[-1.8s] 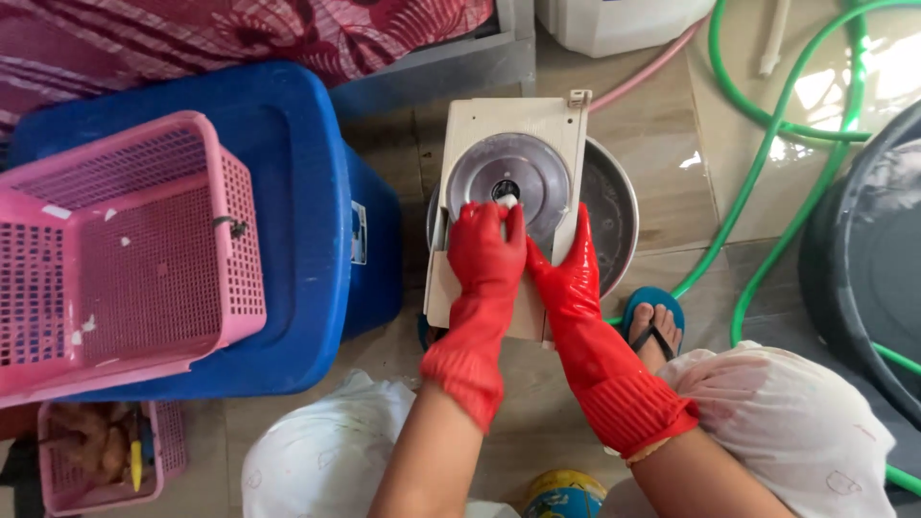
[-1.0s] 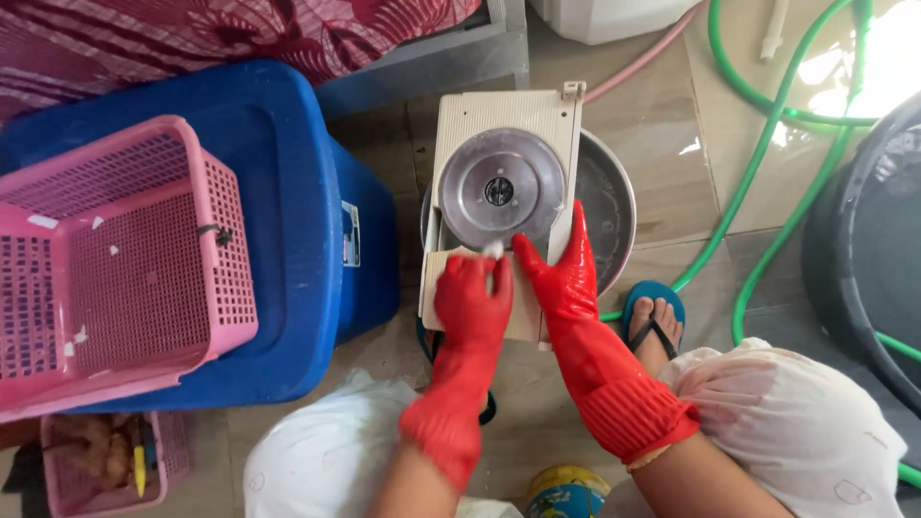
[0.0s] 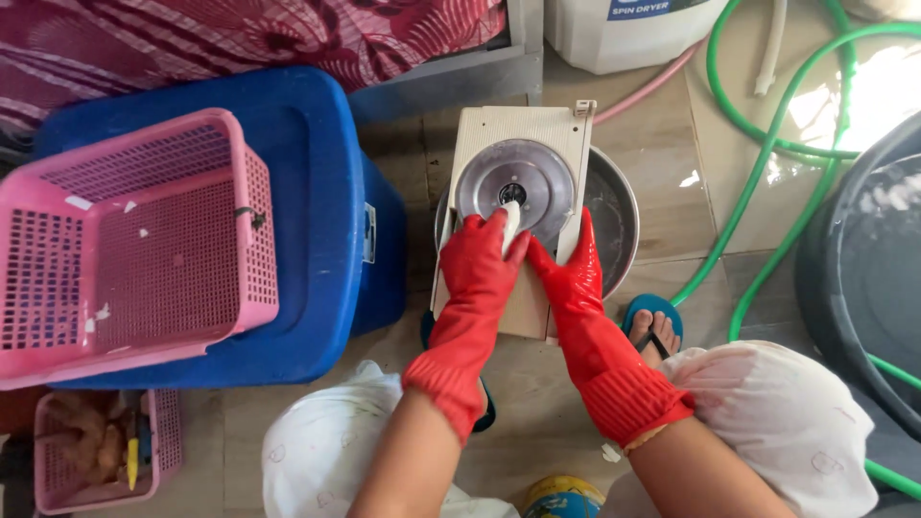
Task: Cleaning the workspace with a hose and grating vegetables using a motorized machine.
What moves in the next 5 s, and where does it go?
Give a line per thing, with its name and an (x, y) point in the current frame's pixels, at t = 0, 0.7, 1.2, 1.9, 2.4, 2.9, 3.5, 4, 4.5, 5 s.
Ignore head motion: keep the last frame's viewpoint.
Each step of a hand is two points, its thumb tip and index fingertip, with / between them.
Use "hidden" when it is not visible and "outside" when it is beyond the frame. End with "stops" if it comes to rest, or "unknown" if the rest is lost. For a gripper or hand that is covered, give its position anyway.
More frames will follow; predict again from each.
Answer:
small white peeled vegetable piece: (509, 224) (511, 238) (506, 238) (504, 273) (505, 266) (502, 269) (505, 227) (513, 222) (514, 217) (518, 212)
left hand: (526, 237)/(503, 234) (529, 249)/(509, 248) (522, 244)/(503, 239) (519, 285)/(502, 288) (520, 280)/(502, 290) (515, 278)/(496, 293) (519, 235)/(502, 248) (523, 232)/(510, 191) (523, 227)/(513, 187) (527, 220)/(515, 180)

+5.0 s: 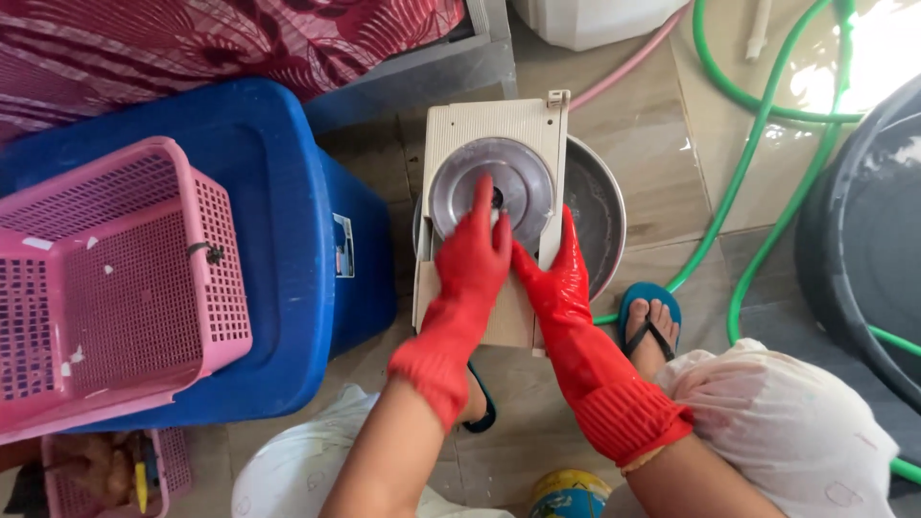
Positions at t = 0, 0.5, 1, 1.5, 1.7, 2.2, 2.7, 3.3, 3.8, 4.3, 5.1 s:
small white peeled vegetable piece: (495, 217) (488, 216) hidden hidden hidden hidden hidden (482, 233) hidden hidden (493, 247)
left hand: (505, 226)/(489, 183) (499, 227)/(487, 188) (502, 223)/(493, 183) (501, 216)/(495, 173) (498, 245)/(494, 204) (497, 247)/(494, 208) (490, 250)/(489, 212) (467, 215)/(460, 205) (486, 310)/(488, 274) (486, 302)/(491, 262) (490, 263)/(490, 223)

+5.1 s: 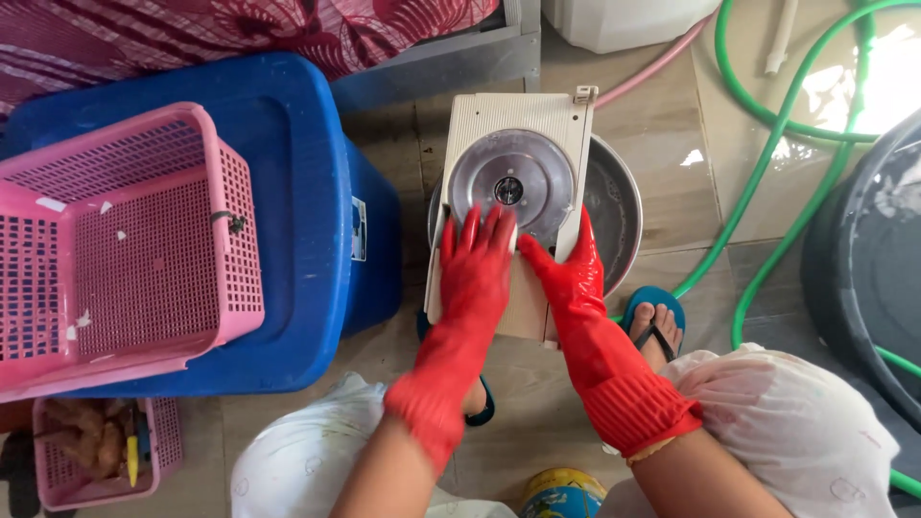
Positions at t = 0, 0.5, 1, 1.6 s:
small white peeled vegetable piece: (512, 237) (508, 251) (508, 262) (504, 279)
left hand: (508, 254)/(512, 213) (505, 263)/(508, 224) (505, 271)/(506, 231) (502, 288)/(505, 249)

